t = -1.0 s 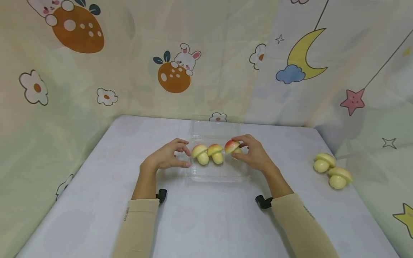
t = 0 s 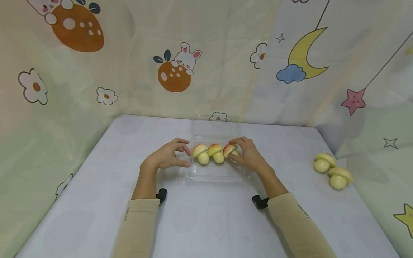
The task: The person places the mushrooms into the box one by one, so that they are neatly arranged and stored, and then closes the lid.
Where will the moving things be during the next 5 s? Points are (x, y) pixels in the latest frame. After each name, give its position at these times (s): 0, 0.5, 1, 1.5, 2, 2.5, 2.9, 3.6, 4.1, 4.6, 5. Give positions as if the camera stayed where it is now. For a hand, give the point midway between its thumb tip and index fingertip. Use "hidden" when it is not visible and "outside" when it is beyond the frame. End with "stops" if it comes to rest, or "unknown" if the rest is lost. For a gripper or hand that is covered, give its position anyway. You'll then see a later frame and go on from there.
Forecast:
right hand: (231, 151) (232, 150) (242, 148) (251, 149) (259, 150) (269, 152) (277, 153) (296, 156) (309, 159) (326, 158) (335, 163)

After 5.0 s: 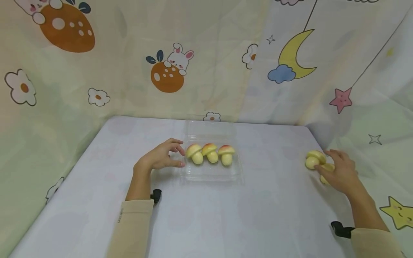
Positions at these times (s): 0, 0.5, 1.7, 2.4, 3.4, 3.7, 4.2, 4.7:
yellow toy mushroom with blush cap: (327, 173) (326, 172) (326, 171) (324, 165) (298, 152) (289, 150) (282, 148) (270, 148)
right hand: (324, 159) (329, 165) (329, 169) (324, 162) (302, 152) (292, 149) (286, 147) (274, 147)

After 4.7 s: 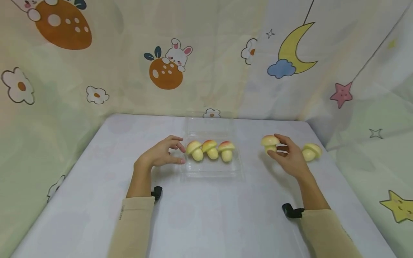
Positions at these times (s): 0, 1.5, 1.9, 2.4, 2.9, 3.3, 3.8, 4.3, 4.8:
yellow toy mushroom with blush cap: (270, 144) (240, 144) (231, 147) (221, 150) (215, 155) (210, 159) (207, 163) stops
right hand: (274, 144) (243, 145) (235, 147) (223, 151) (217, 155) (212, 159) (209, 163) (209, 161) (227, 146)

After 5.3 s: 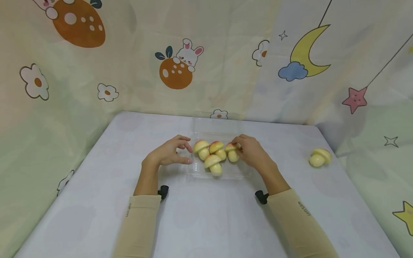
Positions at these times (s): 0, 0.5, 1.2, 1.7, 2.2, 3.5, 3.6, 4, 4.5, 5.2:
yellow toy mushroom with blush cap: (319, 158) (319, 158) (319, 158) (319, 158) (319, 158) (319, 158) (319, 158) (319, 158) (315, 158) (309, 161)
right hand: (236, 148) (236, 147) (250, 145) (262, 144) (275, 144) (307, 148) (308, 149) (317, 152) (314, 156) (309, 156)

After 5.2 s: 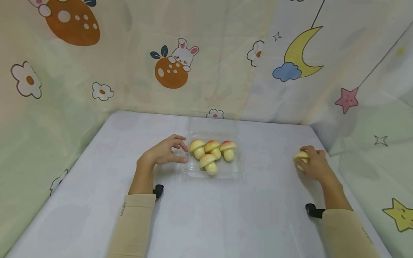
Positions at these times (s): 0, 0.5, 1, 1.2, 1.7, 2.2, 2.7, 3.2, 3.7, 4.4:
yellow toy mushroom with blush cap: (301, 160) (290, 156) (280, 154) (276, 153) (264, 151) (253, 145) (241, 149) (234, 155) (230, 161) (227, 162)
right hand: (303, 155) (290, 152) (281, 150) (276, 149) (265, 148) (256, 144) (243, 147) (234, 154) (231, 159) (228, 160)

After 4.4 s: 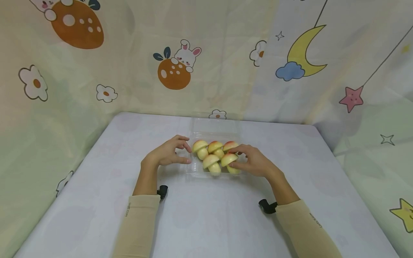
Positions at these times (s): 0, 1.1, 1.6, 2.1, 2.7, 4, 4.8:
left hand: (191, 158) (189, 150) (187, 142) (190, 128) (193, 120) (186, 130) (188, 164)
right hand: (231, 160) (232, 155) (239, 141) (243, 130) (241, 126) (259, 134) (252, 162)

